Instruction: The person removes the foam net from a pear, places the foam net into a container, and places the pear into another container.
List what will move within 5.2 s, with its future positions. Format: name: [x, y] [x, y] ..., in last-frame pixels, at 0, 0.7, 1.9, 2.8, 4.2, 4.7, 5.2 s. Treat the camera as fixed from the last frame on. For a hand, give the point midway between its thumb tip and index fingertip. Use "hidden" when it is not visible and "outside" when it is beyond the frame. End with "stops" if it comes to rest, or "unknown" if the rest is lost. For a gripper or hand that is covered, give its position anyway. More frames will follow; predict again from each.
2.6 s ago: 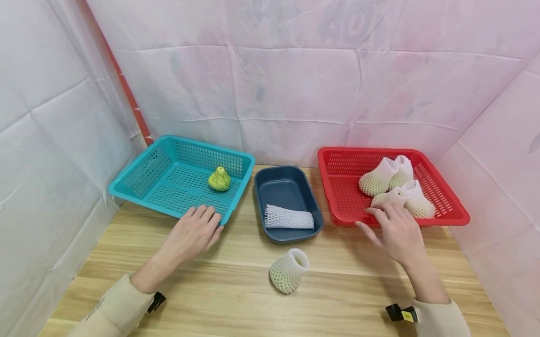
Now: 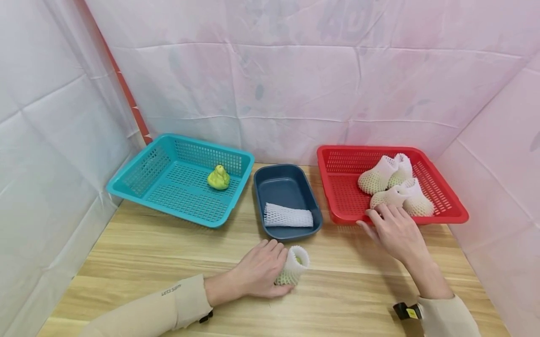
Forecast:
white foam net: [292, 266] [292, 263] [290, 262] [292, 262] [290, 247] [295, 220] [303, 203]
left hand: [297, 276] [295, 275] [293, 272] [295, 274] [291, 256] [291, 228] [296, 204]

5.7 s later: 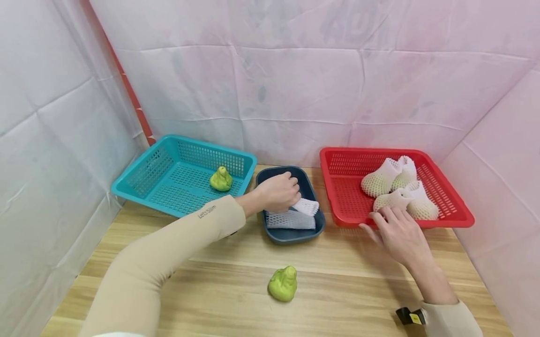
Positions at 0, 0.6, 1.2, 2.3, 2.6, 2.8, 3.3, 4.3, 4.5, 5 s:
green pear: [283, 284] [283, 284] [283, 284] [283, 284] [283, 284] [283, 284] [286, 287] [290, 286] [289, 281] [276, 256]
left hand: [302, 201] [300, 208] [304, 224] [291, 287] [291, 294] [292, 295] [295, 295] [298, 290] [296, 286] [284, 261]

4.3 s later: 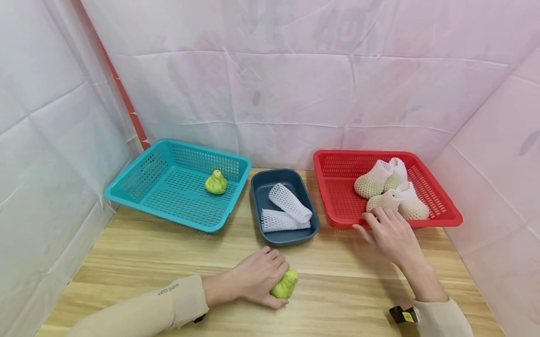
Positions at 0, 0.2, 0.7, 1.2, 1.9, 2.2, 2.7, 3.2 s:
green pear: [284, 285] [282, 280] [270, 255] [244, 214] [216, 174] [208, 165] [201, 163] [200, 168]
left hand: [293, 291] [291, 287] [279, 262] [253, 218] [223, 181] [214, 172] [206, 166] [207, 169]

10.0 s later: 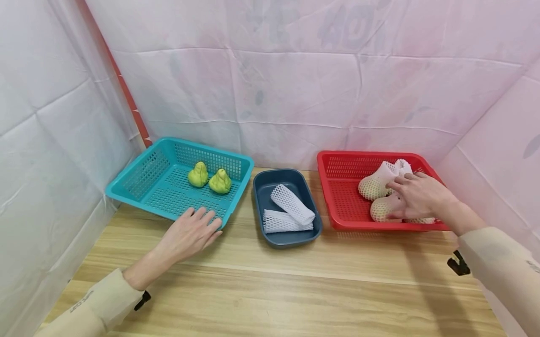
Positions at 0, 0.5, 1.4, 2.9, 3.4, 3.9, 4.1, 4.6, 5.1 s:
pear wrapped in white foam net: [386, 208] [386, 208] [382, 208] [365, 190] [344, 200] [324, 220] [316, 231] [297, 258] [283, 281]
right hand: [399, 203] [406, 206] [390, 208] [369, 192] [346, 201] [324, 221] [317, 232] [299, 263] [285, 286]

